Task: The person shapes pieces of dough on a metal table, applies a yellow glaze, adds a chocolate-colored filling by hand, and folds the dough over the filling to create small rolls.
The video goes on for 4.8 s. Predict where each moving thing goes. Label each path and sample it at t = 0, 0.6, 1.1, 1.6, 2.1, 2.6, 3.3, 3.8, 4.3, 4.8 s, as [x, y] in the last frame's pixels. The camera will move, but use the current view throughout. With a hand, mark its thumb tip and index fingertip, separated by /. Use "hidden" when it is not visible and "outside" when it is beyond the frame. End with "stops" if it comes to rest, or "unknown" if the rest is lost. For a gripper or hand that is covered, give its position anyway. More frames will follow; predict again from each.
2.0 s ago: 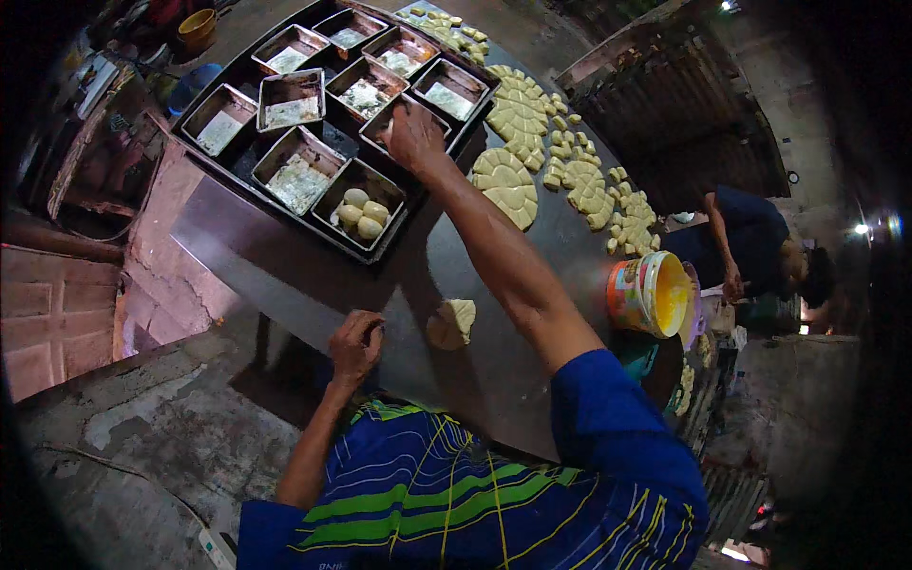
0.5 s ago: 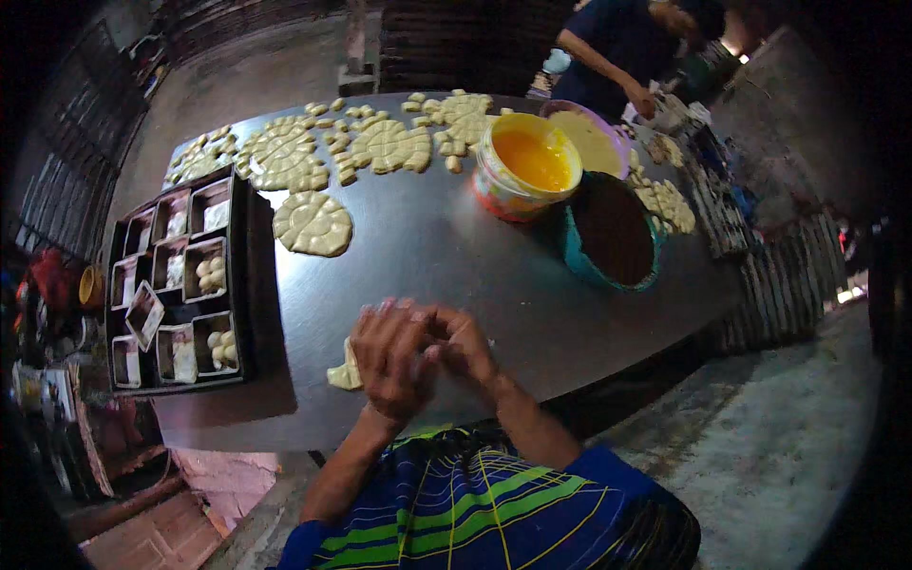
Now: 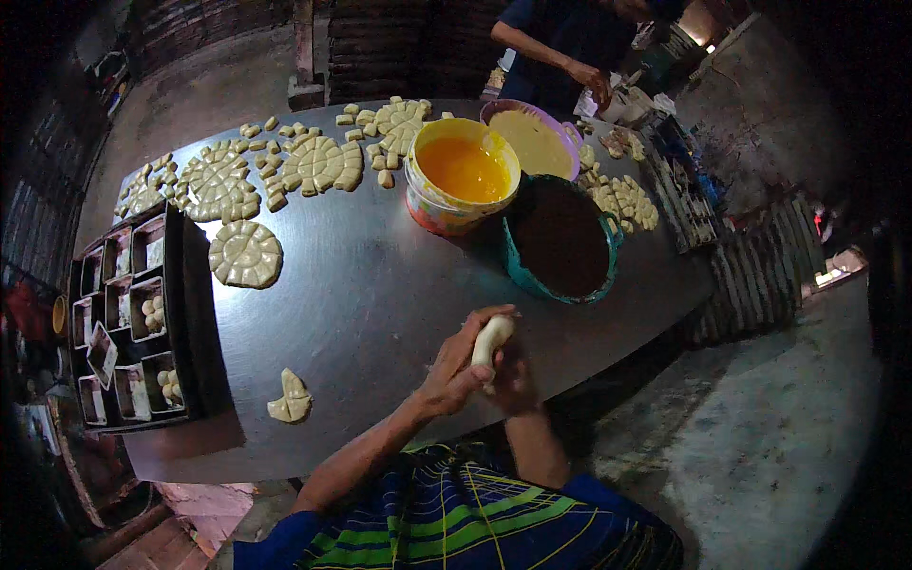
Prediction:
dough piece with yellow filling: [492, 342] [487, 188] [468, 214] [436, 258] [395, 352] [368, 359] [375, 386] [367, 374] [380, 372] [394, 385]
left hand: [495, 361]/[501, 328] [371, 375]/[374, 373] [371, 369]/[371, 366] [406, 342]/[426, 331] [372, 368]/[383, 369] [344, 367]/[340, 343] [355, 373]/[343, 342] [356, 381]/[358, 363] [366, 371]/[372, 360] [385, 389]/[388, 377]
right hand: [483, 358]/[472, 345] [502, 187]/[486, 190] [505, 195]/[495, 197] [457, 265]/[427, 230] [413, 367]/[404, 318] [388, 389]/[374, 372] [397, 384]/[386, 371] [377, 392]/[373, 372] [387, 393]/[386, 377] [397, 384]/[394, 371]

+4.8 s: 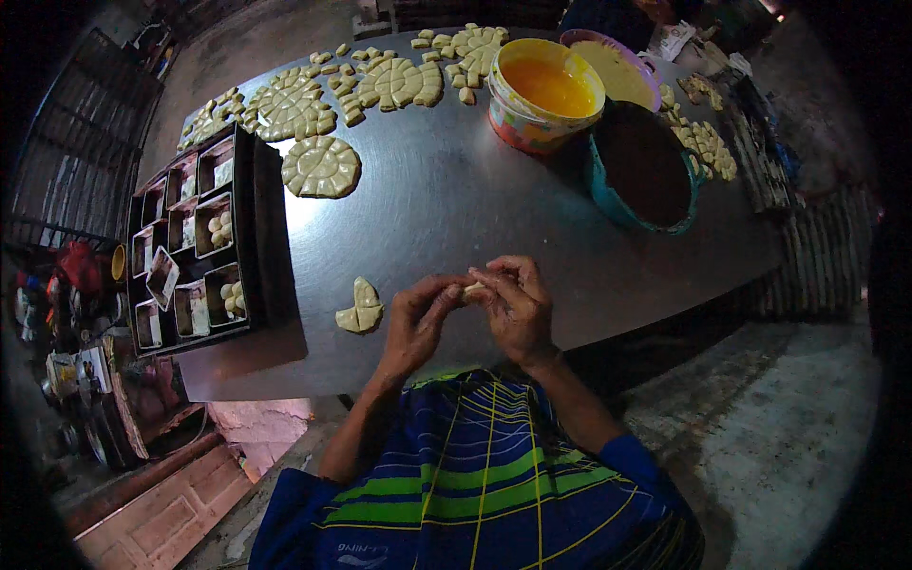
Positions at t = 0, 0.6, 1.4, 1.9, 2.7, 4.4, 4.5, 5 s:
dough piece with yellow filling: [473, 291] [449, 310] [451, 306] stops
dough piece with chocolate filling: [365, 292] [365, 292] [386, 286] [400, 281] [495, 281] [641, 211] [643, 215] [651, 196]
left hand: [464, 293]/[468, 282] [449, 312]/[432, 271] [384, 349]/[374, 320] [390, 348]/[379, 320] [489, 286]/[481, 261] [504, 281]/[504, 278] [514, 283]/[514, 279] [552, 272]/[554, 269]
right hand: [477, 288]/[476, 273] [455, 307]/[457, 287] [375, 305]/[350, 300] [415, 265]/[411, 257] [493, 294]/[490, 270] [652, 218]/[636, 208] [651, 221]/[636, 210] [654, 200]/[641, 182]

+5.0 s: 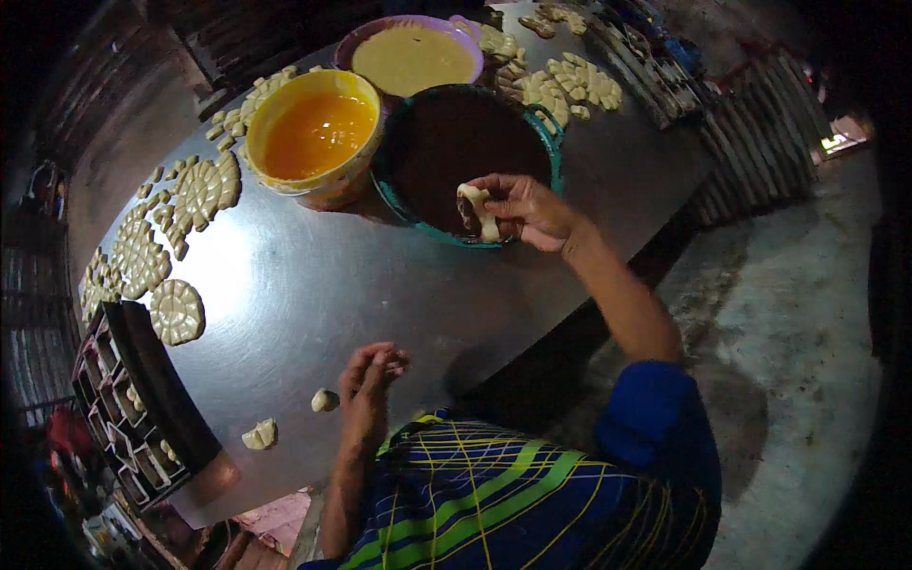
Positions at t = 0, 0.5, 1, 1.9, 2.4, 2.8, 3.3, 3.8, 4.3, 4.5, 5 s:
dough piece with chocolate filling: [476, 211] [374, 319] [311, 370] [292, 412] [282, 411] [283, 403] [309, 412] [317, 413] [318, 429] [332, 431] [335, 417]
left hand: [382, 356]/[390, 345] [354, 349]/[369, 335] [293, 376]/[297, 366] [279, 404]/[293, 390] [278, 418]/[281, 399] [278, 406]/[280, 386] [301, 409]/[310, 395] [306, 414]/[313, 408] [314, 436]/[291, 390] [311, 443]/[288, 404] [269, 443]/[251, 421]
right hand: [485, 212]/[463, 193] [394, 320]/[378, 279] [341, 380]/[324, 368] [306, 419]/[271, 411] [299, 418]/[282, 403] [303, 417]/[291, 402] [323, 414]/[298, 412] [311, 409]/[317, 401] [325, 417]/[313, 396] [344, 427]/[329, 415] [324, 426]/[309, 416]

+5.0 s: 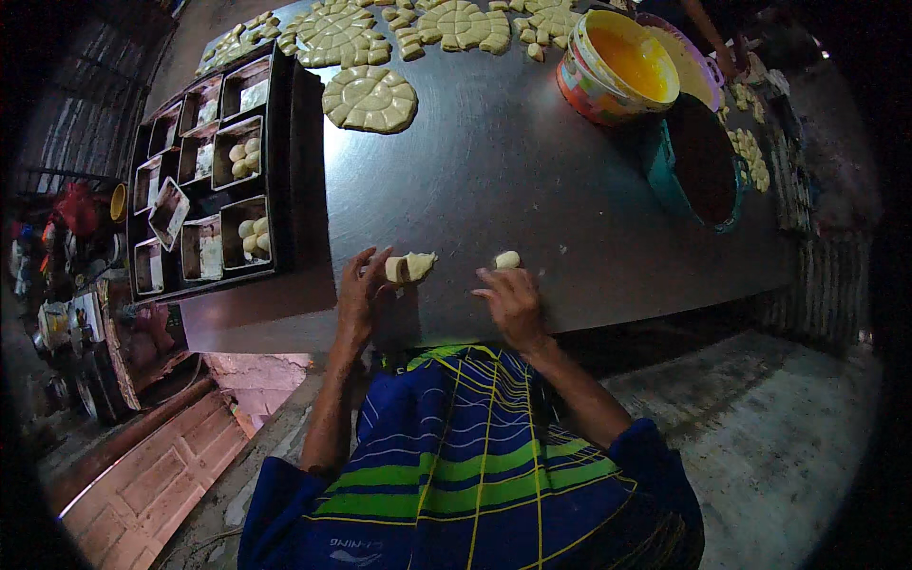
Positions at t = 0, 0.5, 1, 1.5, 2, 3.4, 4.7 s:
dough piece with cream filling: [420, 265] [435, 274] [498, 262] [576, 249] [600, 245] hidden [657, 194]
left hand: [387, 284]/[388, 250] [389, 282]/[392, 261] [488, 235]/[504, 230] [546, 222]/[545, 205] [583, 218]/[559, 190] [504, 243]/[500, 237] [605, 222]/[610, 227]
right hand: [481, 291]/[478, 271] [440, 279]/[434, 254] [498, 279]/[497, 251] [557, 271]/[563, 240] [582, 252]/[579, 230] [660, 81]/[646, 77] [664, 210]/[653, 157]

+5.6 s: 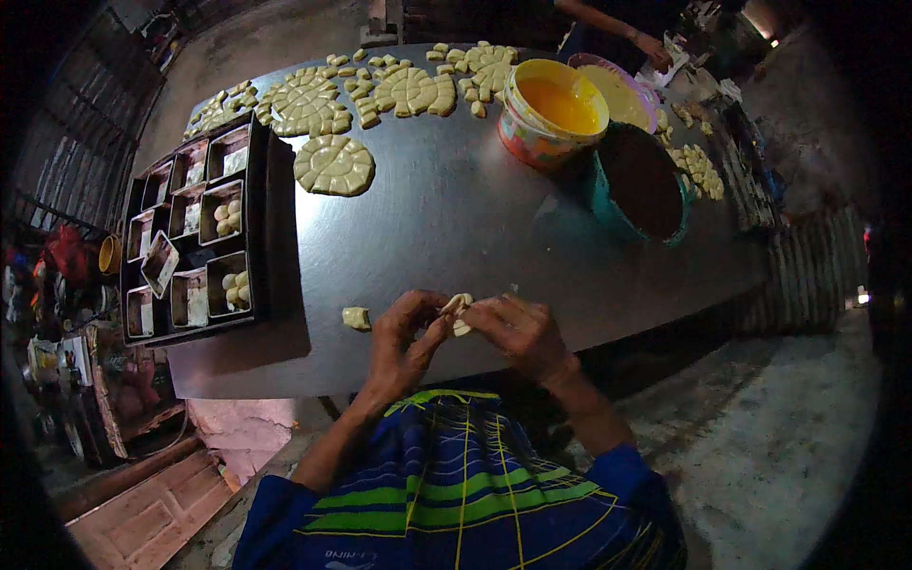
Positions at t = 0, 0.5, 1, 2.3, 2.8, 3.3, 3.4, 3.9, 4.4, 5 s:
dough piece with cream filling: [457, 311] [422, 335] [412, 315] [457, 314] [489, 294] [484, 300] stops
dough piece with yellow filling: [356, 318] [356, 318] [356, 318] [356, 318] [353, 317] [349, 316] [367, 302] [478, 219] [592, 142] [581, 137]
left hand: [450, 321]/[447, 307] [409, 310]/[422, 311] [402, 319]/[409, 301] [457, 313]/[454, 296] [389, 284]/[380, 266] [322, 333]/[319, 327] [322, 333]/[319, 327] [470, 316]/[460, 308] [511, 271]/[515, 266] [459, 299]/[459, 295]
right hand: [481, 328]/[469, 313] [444, 341]/[429, 319] [422, 324]/[428, 308] [473, 309]/[470, 305] [496, 305]/[492, 292] [357, 328]/[354, 310] [351, 326]/[347, 310] [430, 332]/[429, 315] [607, 164]/[594, 151] [579, 139]/[568, 144]

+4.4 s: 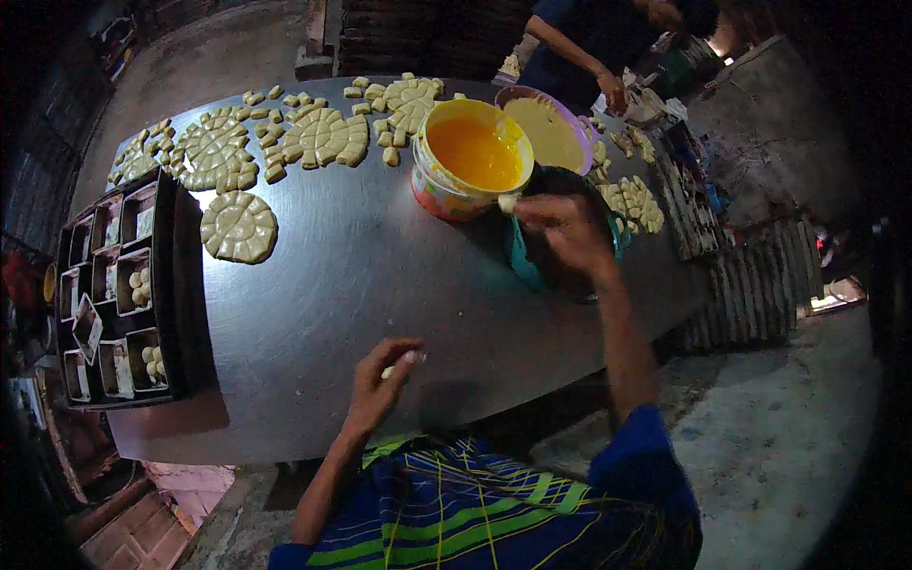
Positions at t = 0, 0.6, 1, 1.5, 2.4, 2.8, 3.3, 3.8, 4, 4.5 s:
dough piece with yellow filling: [507, 204] [503, 188] [501, 181] [472, 190] [350, 354] [351, 393] [308, 400] [302, 400] [301, 398] [337, 411]
left hand: [410, 355]/[418, 344] [364, 376]/[365, 370] [355, 377]/[356, 371] [371, 375]/[378, 368] [342, 347]/[346, 337] [349, 381]/[353, 369] [313, 370]/[328, 360] [316, 388]/[322, 368] [316, 378]/[325, 366] [348, 396]/[355, 388]
right hand: [525, 226]/[510, 212] [502, 185]/[490, 191] [501, 183]/[488, 190] [477, 198]/[450, 180] [381, 373]/[373, 350] [378, 385]/[376, 363] [332, 401]/[323, 379] [329, 389]/[333, 376] [327, 410]/[321, 391] [354, 394]/[357, 378]

